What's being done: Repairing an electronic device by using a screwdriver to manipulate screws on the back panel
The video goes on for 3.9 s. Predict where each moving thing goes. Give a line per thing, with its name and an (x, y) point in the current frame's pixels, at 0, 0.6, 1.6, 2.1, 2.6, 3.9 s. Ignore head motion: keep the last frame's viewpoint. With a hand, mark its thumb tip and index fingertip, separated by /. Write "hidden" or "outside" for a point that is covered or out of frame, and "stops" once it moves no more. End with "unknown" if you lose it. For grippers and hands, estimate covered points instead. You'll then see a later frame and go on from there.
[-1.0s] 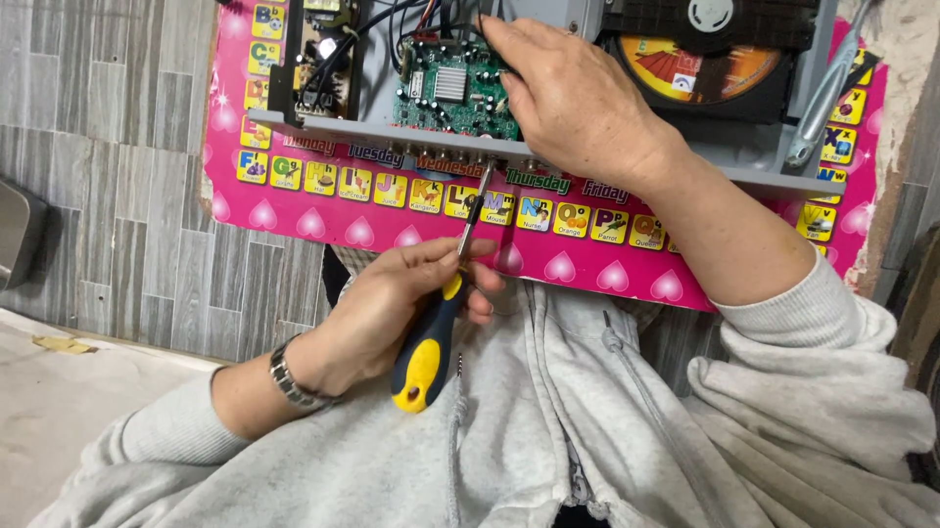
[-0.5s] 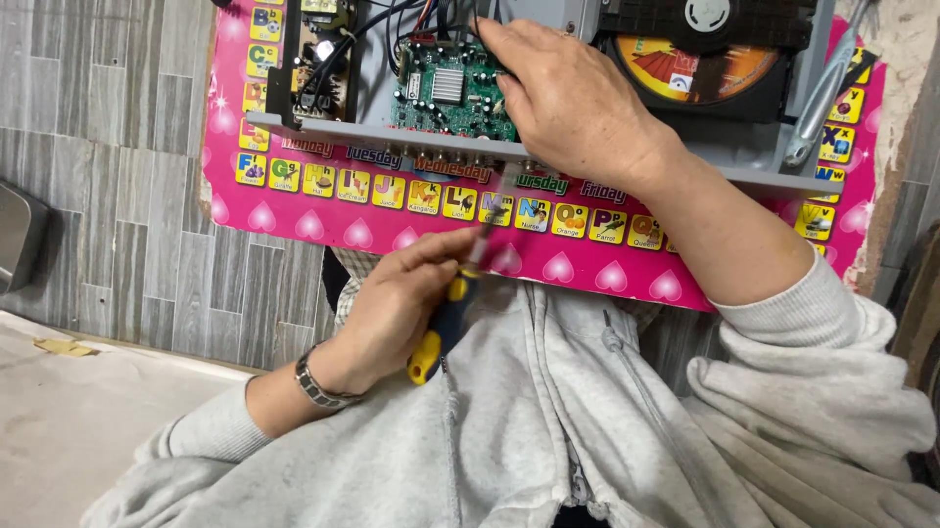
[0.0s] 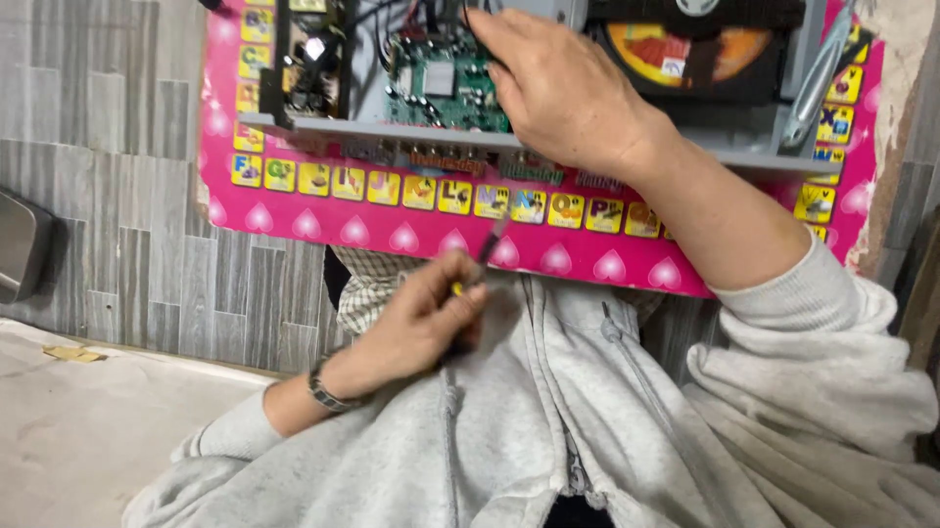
blue and yellow screwdriver: (466, 285) (350, 268) (504, 298) (516, 280) (512, 284) (467, 285)
small metal screw: hidden hidden (607, 210) (580, 212) (575, 222) (545, 174)
left hand: (486, 300)/(480, 298) (405, 260)/(398, 258) (506, 309)/(518, 311) (512, 292)/(515, 312) (510, 291)/(516, 309) (445, 342)/(457, 277)
right hand: (501, 68)/(470, 3) (542, 238)/(531, 227) (616, 203)/(605, 197) (593, 205)/(578, 201) (586, 215)/(573, 215) (546, 186)/(531, 176)

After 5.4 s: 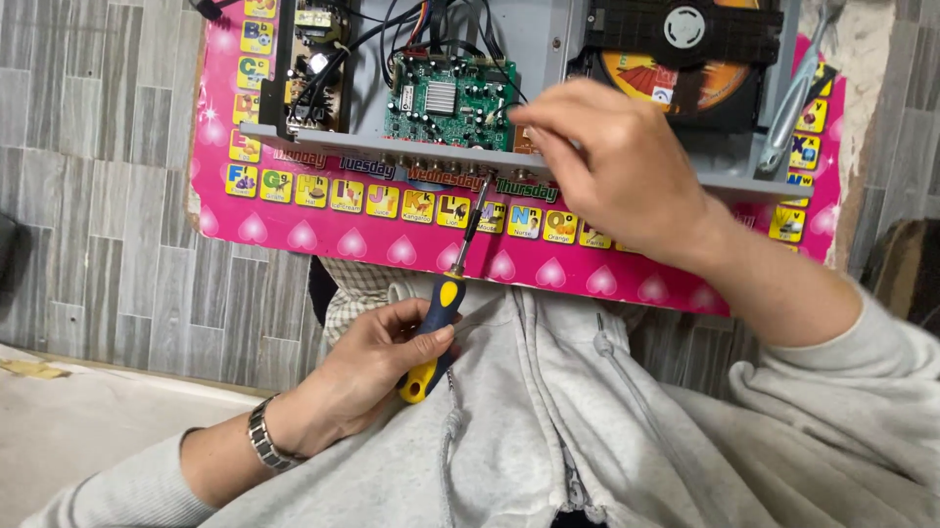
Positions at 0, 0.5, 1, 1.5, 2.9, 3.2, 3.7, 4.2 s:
blue and yellow screwdriver: (451, 286) (457, 285) (464, 280) (459, 280) (457, 282) (452, 285) (454, 289) (354, 211)
left hand: (445, 343)/(452, 325) (440, 337)/(462, 325) (454, 332)/(471, 322) (469, 324)/(461, 313) (455, 280)/(477, 294) (435, 245)/(491, 288) (442, 259)/(496, 296) (395, 245)/(390, 219)
right hand: (539, 134)/(519, 119) (506, 97)/(480, 80) (502, 92)/(490, 86) (502, 93)/(493, 87) (500, 98)/(491, 95) (499, 97)/(488, 92) (500, 99)/(487, 91) (507, 101)/(489, 88)

